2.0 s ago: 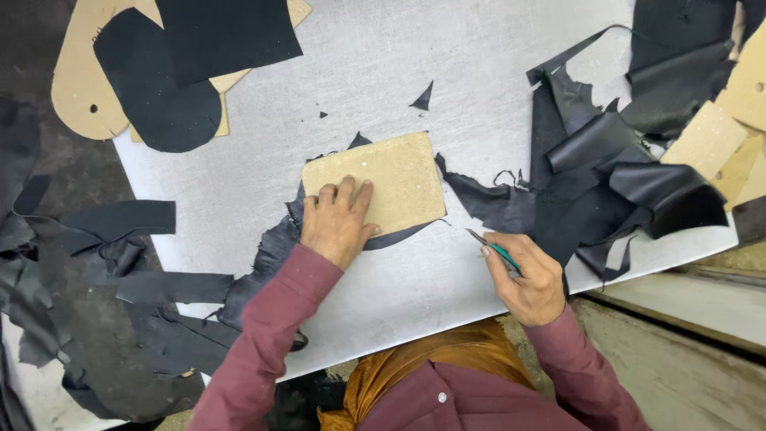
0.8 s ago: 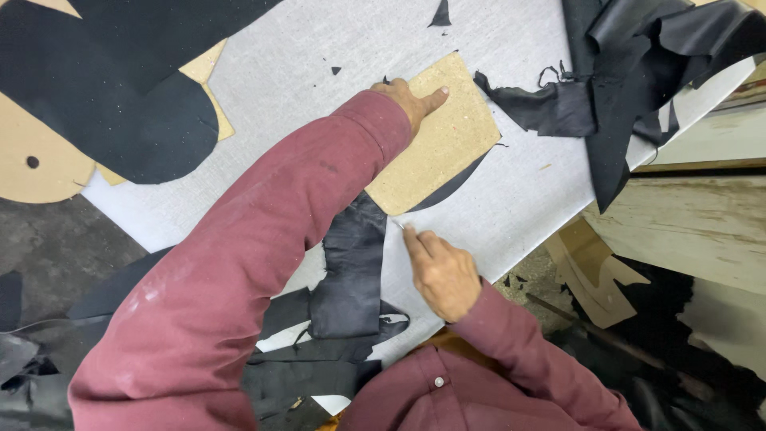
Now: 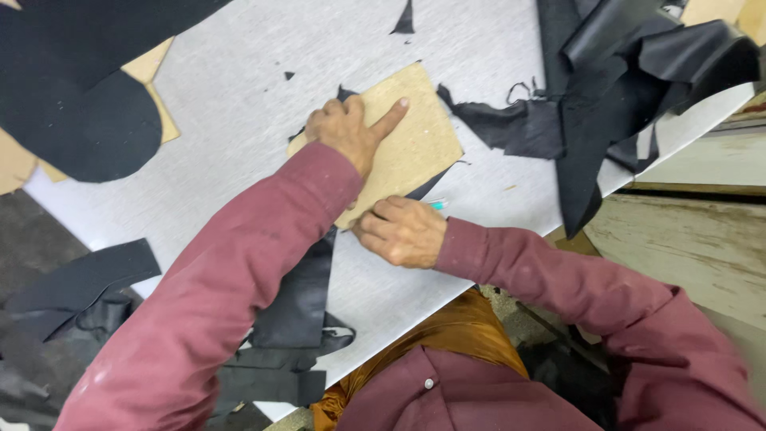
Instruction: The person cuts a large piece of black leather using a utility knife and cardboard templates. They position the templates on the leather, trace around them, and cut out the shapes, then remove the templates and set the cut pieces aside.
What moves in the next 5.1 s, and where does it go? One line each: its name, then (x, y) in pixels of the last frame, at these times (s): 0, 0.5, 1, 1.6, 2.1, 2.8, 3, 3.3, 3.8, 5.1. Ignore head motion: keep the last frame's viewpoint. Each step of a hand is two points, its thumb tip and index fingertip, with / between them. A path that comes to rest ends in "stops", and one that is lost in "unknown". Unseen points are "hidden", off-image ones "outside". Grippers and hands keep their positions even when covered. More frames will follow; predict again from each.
rounded rectangular cardboard template: (389, 144) (389, 144) (382, 153) (456, 245) stops
teal utility knife: (421, 208) (614, 98) (536, 205) (482, 129) (462, 136) (497, 138) (497, 136) (497, 142) (453, 135) (508, 229)
rectangular black leather piece: (434, 149) (434, 149) (434, 149) (434, 149) (401, 174) (434, 169) (458, 169) (473, 188) (465, 186) (389, 188)
jagged tapered black leather scrap: (509, 126) (544, 119) (572, 140) stops
left hand: (347, 176)/(403, 97) (338, 187)/(401, 110) (439, 221)/(410, 133) (384, 231)/(354, 192) (351, 233)/(326, 203) (366, 174)/(331, 161) (374, 165)/(356, 162) (356, 182)/(338, 180) (382, 187)/(345, 153) (468, 166)/(437, 97)
right hand: (371, 235)/(360, 223) (541, 125)/(530, 118) (508, 195)/(520, 167) (463, 122)/(475, 101) (444, 133)/(457, 128) (474, 130)/(488, 111) (477, 129)/(489, 111) (476, 138)/(486, 116) (434, 130)/(450, 106) (486, 225)/(512, 190)

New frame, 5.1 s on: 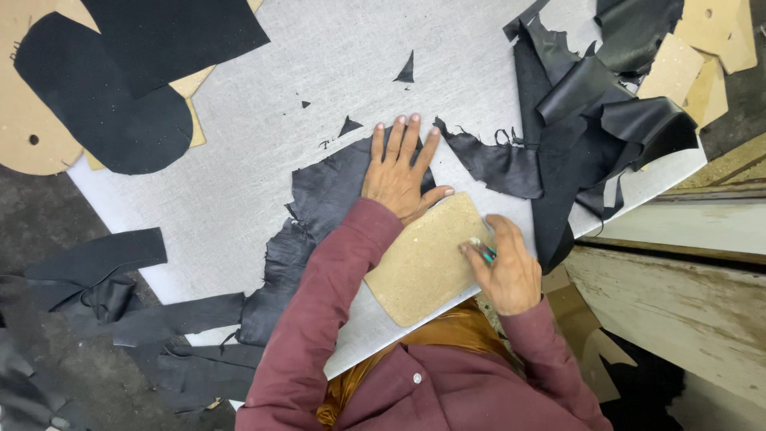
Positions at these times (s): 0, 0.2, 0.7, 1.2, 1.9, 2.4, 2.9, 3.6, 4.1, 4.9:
rounded rectangular cardboard template: (429, 260) (429, 260) (437, 256) (369, 190) (365, 185) (363, 179) (372, 177) (362, 182) (377, 193) (413, 251)
teal utility knife: (483, 253) (487, 262) (519, 244) (456, 177) (450, 214) (450, 206) (466, 165) (451, 195) (498, 210) (456, 182)
rectangular black leather piece: (353, 182) (362, 187) (362, 187) (362, 187) (362, 187) (362, 187) (362, 187) (362, 187) (362, 187) (382, 180)
long black leather offcut: (275, 281) (275, 281) (285, 299) (210, 299) stops
left hand: (453, 192)/(429, 128) (398, 219)/(365, 161) (270, 251)/(259, 250) (344, 252)/(318, 223) (353, 247)/(326, 218) (353, 245)/(329, 218) (407, 205)/(389, 167) (412, 198)/(401, 148) (431, 237)/(402, 175) (332, 179)/(307, 166)
right hand: (464, 248)/(490, 217) (464, 265)/(499, 223) (491, 241)/(499, 236) (434, 176)/(441, 165) (439, 208)/(440, 179) (441, 201)/(440, 170) (465, 170)/(468, 148) (458, 208)/(450, 186) (495, 220)/(499, 204) (435, 181)/(454, 162)

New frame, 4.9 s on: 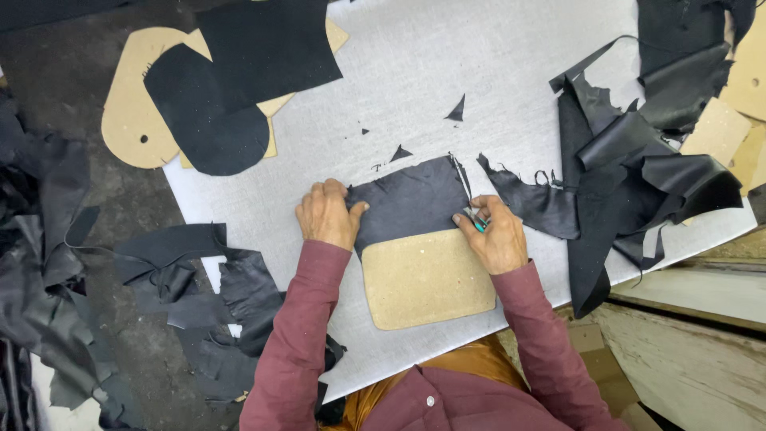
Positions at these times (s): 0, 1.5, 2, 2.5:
teal utility knife: (476, 220) (404, 157) (482, 184) (475, 291)
rectangular black leather piece: (409, 201) (386, 196) (386, 196) (311, 200)
left hand: (362, 207)/(342, 192) (361, 235)/(347, 206) (366, 219)/(339, 200) (276, 191)/(252, 182)
right hand: (457, 217)/(476, 202) (365, 192)/(351, 189) (460, 190)/(461, 175) (452, 288)/(461, 262)

